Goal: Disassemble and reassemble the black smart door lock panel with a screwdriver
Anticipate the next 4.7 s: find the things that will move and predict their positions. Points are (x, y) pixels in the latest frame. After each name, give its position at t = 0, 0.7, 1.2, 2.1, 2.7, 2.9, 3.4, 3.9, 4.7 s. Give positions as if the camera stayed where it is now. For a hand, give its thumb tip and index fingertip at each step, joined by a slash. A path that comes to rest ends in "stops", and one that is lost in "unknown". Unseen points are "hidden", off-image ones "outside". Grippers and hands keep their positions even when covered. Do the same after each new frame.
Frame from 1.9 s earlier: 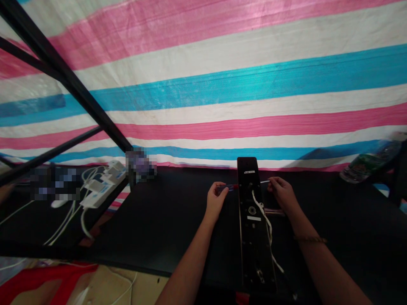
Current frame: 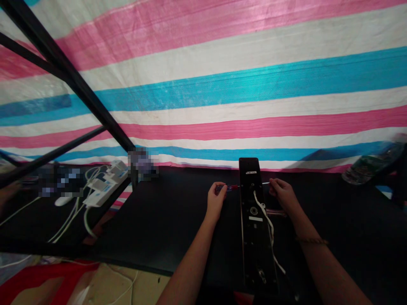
screwdriver with clear purple and red handle: (237, 187) (237, 187) (237, 187) (237, 187) (237, 185) (238, 187) (238, 191) (273, 168) (272, 196)
left hand: (226, 185)/(225, 186) (228, 186)/(226, 186) (228, 186)/(227, 186) (229, 187)/(226, 186) (228, 186)/(226, 185) (231, 188)/(229, 189) (235, 192)/(234, 193) (237, 191)/(238, 192) (246, 207)/(240, 192)
right hand: (269, 180)/(270, 187) (272, 178)/(274, 186) (272, 179)/(274, 185) (270, 179)/(272, 185) (265, 183)/(264, 180) (263, 184)/(263, 181) (266, 186)/(263, 185) (296, 176)/(294, 177) (274, 182)/(269, 180)

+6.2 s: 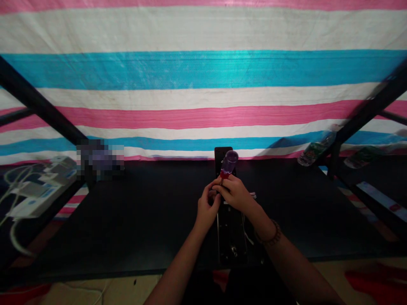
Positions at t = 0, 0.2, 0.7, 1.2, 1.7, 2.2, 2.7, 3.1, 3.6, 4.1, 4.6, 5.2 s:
screwdriver with clear purple and red handle: (225, 172) (210, 173) (225, 172) (225, 179) (226, 181) (238, 170) (245, 166) (228, 178) (224, 187) (225, 178) (227, 181) (234, 178)
right hand: (214, 185)/(214, 190) (214, 185)/(213, 185) (218, 184)/(216, 187) (217, 187)/(217, 184) (217, 188)/(216, 189) (226, 183)/(219, 184) (227, 182)/(222, 183) (221, 189)/(213, 188) (218, 191)/(213, 193) (218, 189)/(214, 189) (219, 188)/(212, 188) (219, 186)/(217, 184)

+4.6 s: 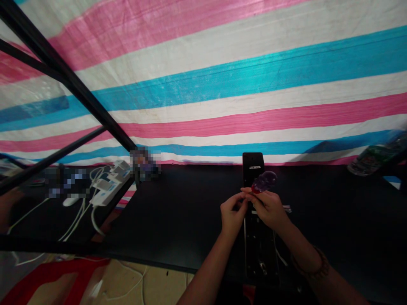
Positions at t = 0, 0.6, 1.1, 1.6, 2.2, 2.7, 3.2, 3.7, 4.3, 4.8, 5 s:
screwdriver with clear purple and red handle: (257, 188) (264, 186) (274, 182) (286, 180) (291, 183) (285, 188) (285, 187) (266, 188) (249, 190) (250, 187) (262, 192)
right hand: (248, 196)/(240, 194) (248, 193)/(246, 191) (257, 192)/(247, 184) (261, 191)/(254, 186) (266, 186)/(258, 189) (263, 190)/(254, 194) (263, 190)/(254, 194) (249, 194)/(246, 195) (245, 197)/(244, 194) (247, 197)/(242, 191) (247, 196)/(244, 197)

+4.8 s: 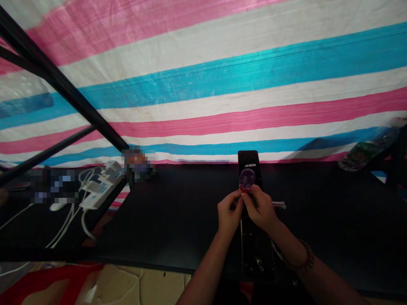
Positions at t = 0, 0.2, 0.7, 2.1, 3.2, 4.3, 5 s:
screwdriver with clear purple and red handle: (246, 186) (257, 189) (256, 180) (267, 182) (258, 191) (258, 185) (260, 187)
right hand: (243, 195)/(238, 190) (243, 194)/(240, 195) (248, 192)/(239, 189) (252, 192)/(246, 193) (243, 195)/(241, 195) (248, 193)/(240, 190) (249, 194)/(240, 193)

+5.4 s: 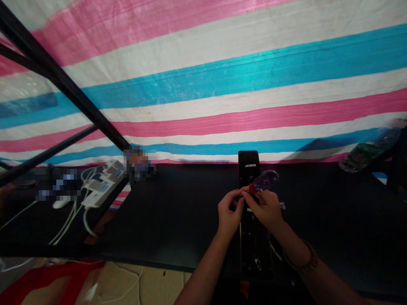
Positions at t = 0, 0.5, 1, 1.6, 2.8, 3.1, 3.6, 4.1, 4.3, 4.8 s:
screwdriver with clear purple and red handle: (254, 187) (250, 187) (258, 189) (264, 185) (261, 186) (262, 186) (262, 187) (265, 187) (260, 188) (252, 184)

